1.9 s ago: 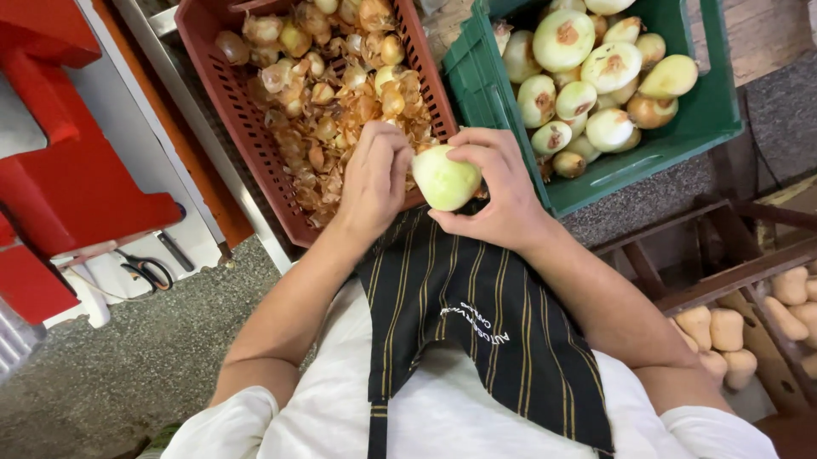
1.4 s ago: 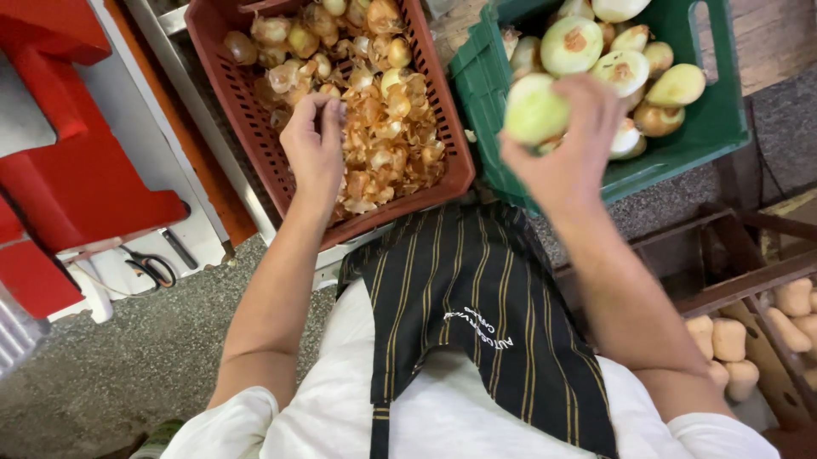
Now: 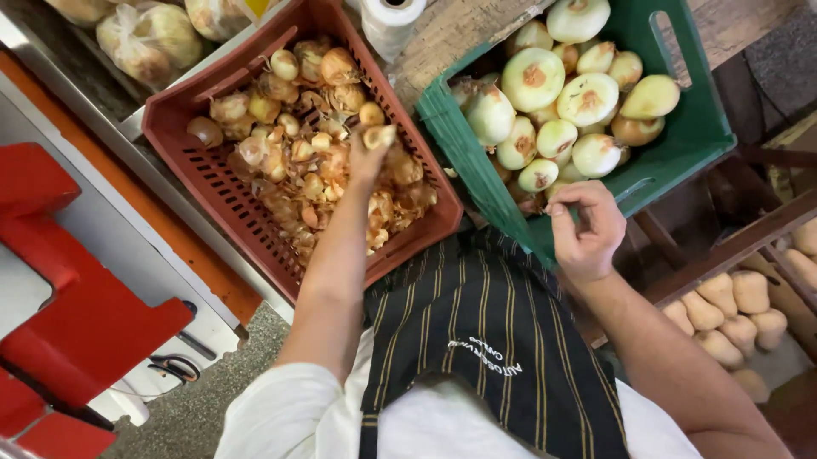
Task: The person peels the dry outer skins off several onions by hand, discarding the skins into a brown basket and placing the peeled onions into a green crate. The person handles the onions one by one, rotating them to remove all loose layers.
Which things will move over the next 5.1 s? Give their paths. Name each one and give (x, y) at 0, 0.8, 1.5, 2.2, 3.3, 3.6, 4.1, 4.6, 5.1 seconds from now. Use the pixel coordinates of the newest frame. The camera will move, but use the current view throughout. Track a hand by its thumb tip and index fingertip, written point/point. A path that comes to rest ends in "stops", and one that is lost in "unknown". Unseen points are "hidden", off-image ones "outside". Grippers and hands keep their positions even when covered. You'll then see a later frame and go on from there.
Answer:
large cream-colored onion: (386, 148) (367, 217) (369, 220) (401, 225) (396, 227) (390, 226) (393, 232) (401, 212) (398, 231)
left hand: (398, 138)/(370, 124) (330, 207)/(356, 192) (324, 215)/(338, 201) (365, 237)/(368, 201) (417, 233)/(396, 205) (350, 214)/(360, 214) (345, 206)/(349, 207) (345, 203)/(312, 182) (393, 254)/(402, 232)
right hand: (557, 198)/(559, 201) (373, 277)/(356, 208) (379, 265)/(382, 198) (410, 233)/(398, 191) (397, 196)/(383, 192) (374, 250)/(379, 201) (382, 270)/(378, 208) (419, 192)/(402, 194) (413, 208)/(395, 197)

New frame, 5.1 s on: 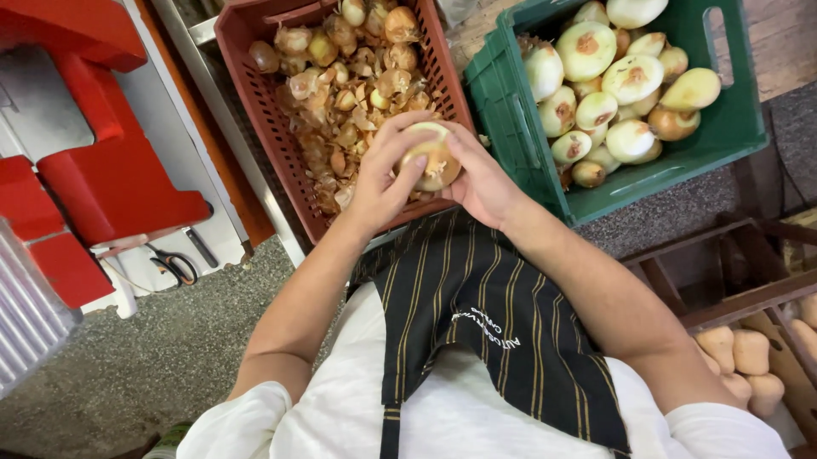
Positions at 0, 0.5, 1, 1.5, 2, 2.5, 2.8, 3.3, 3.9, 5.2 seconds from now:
large cream-colored onion: (428, 157) (434, 163) (432, 182) (588, 166) (578, 175) stops
yellow onion: (323, 48) (323, 48) (323, 48) (323, 48) hidden hidden hidden (363, 103) (434, 121) (462, 143)
left hand: (424, 156)/(439, 133) (396, 146)/(429, 124) (394, 137)/(417, 146) (365, 176)/(375, 157) (329, 82)/(328, 58) (339, 80)/(328, 43) (365, 98)/(333, 66) (347, 91)/(354, 91) (429, 150)/(402, 93) (435, 166)/(429, 161)
right hand: (448, 134)/(431, 125) (450, 140)/(434, 129) (453, 156)/(427, 142) (599, 163)/(589, 128) (603, 141)/(616, 122) (597, 133)/(611, 121) (598, 136)/(610, 120) (607, 142)/(619, 124) (423, 159)/(448, 87) (447, 173)/(479, 104)

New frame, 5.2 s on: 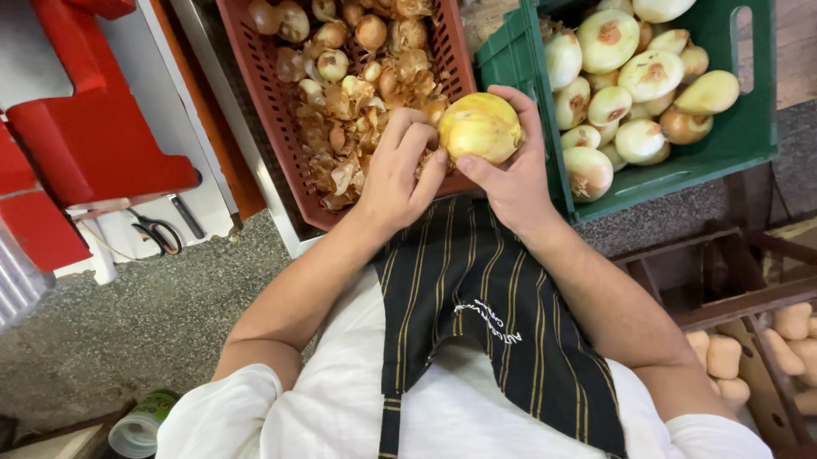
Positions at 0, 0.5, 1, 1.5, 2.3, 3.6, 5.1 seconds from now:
yellow onion: (480, 130) (479, 139) (474, 133) (466, 162) (473, 176) (457, 156) (470, 147)
left hand: (445, 152)/(438, 146) (390, 113)/(398, 127) (467, 164)/(455, 106) (427, 137)/(444, 135) (483, 197)/(474, 136) (477, 177)/(458, 124) (483, 191)/(473, 114)
right hand: (457, 160)/(496, 89) (464, 171)/(489, 103) (496, 142)/(484, 110) (471, 175)/(467, 120) (477, 165)/(464, 157) (479, 153)/(466, 117) (489, 138)/(473, 107)

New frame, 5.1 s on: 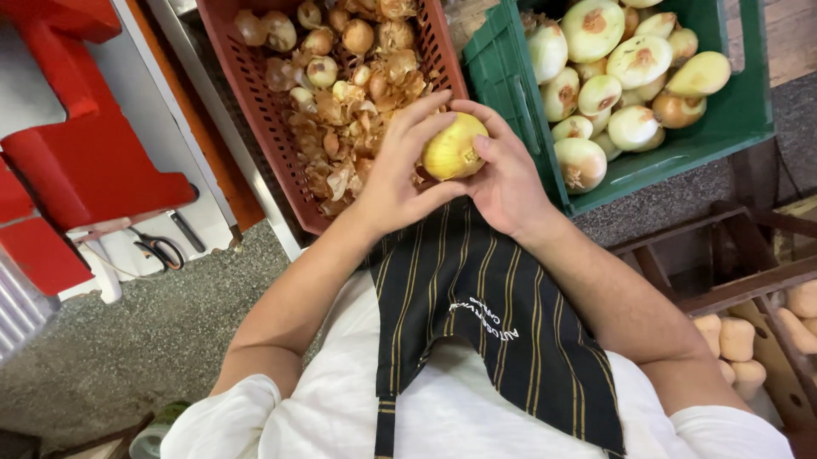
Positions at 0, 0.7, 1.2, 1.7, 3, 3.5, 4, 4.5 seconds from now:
yellow onion: (454, 147) (470, 146) (467, 152) (462, 143) (462, 149) (476, 141) (467, 155) (463, 157)
left hand: (471, 190)/(455, 114) (467, 171)/(465, 147) (455, 172)/(450, 164) (454, 170)/(440, 155) (431, 153)/(434, 128) (439, 147)/(459, 124) (381, 104)/(390, 103) (447, 178)/(464, 125)
right hand: (475, 136)/(458, 105) (471, 141)/(478, 115) (467, 143)/(474, 120) (474, 139)/(476, 112) (458, 175)/(460, 106) (463, 164)/(479, 95) (464, 189)/(475, 111) (467, 182)/(474, 119)

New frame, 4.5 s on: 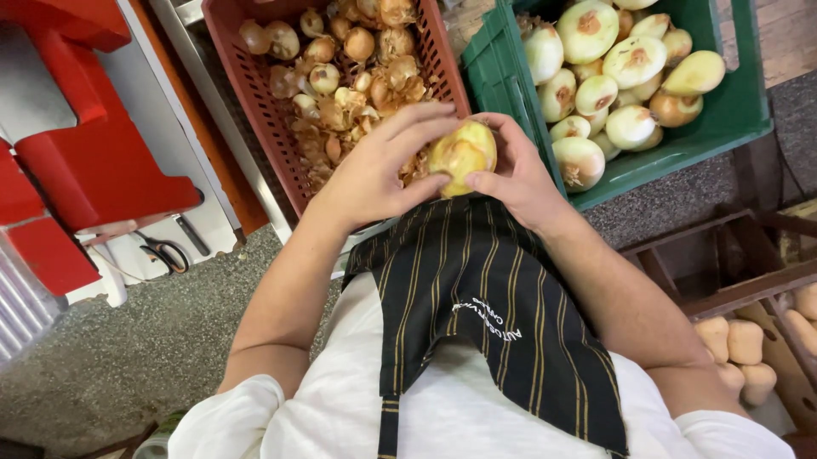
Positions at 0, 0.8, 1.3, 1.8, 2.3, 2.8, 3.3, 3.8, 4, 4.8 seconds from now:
yellow onion: (462, 157) (469, 156) (462, 167) (471, 172) (480, 138) (478, 148) (479, 149) (469, 164) (464, 175) (473, 151)
left hand: (446, 177)/(462, 125) (438, 153)/(455, 135) (427, 154)/(450, 140) (414, 139)/(423, 127) (452, 166)/(447, 96) (445, 179)/(475, 129) (433, 154)/(464, 132) (412, 111)/(424, 107) (379, 92)/(388, 89) (454, 188)/(477, 120)
right hand: (467, 182)/(473, 121) (462, 181)/(477, 120) (459, 190)/(461, 121) (491, 194)/(459, 134) (515, 123)/(480, 117) (477, 163)/(492, 114) (470, 169)/(498, 111) (466, 179)/(464, 123) (476, 186)/(447, 143) (487, 158)/(482, 130)

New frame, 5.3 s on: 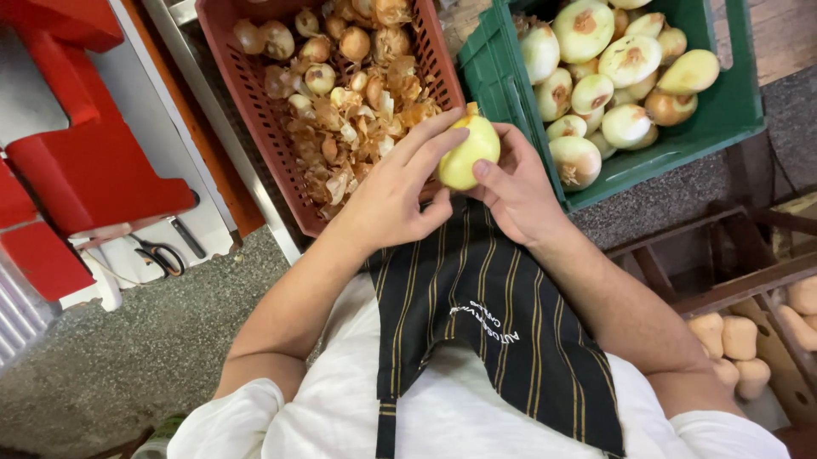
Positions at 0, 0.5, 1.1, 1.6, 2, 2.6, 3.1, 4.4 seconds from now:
yellow onion: (467, 152) (467, 154) (464, 157) (464, 160) (454, 178) (463, 169) (467, 170) (473, 174)
left hand: (443, 190)/(472, 129) (433, 179)/(466, 132) (422, 178)/(450, 129) (425, 171)/(434, 168) (399, 112)/(401, 74) (439, 174)/(458, 151) (443, 165)/(441, 154) (386, 113)/(391, 123)
right hand: (478, 162)/(480, 130) (469, 167)/(481, 133) (465, 174)/(476, 133) (468, 177)/(475, 136) (464, 196)/(449, 141) (455, 207)/(470, 129) (451, 210)/(470, 132) (490, 191)/(465, 133)

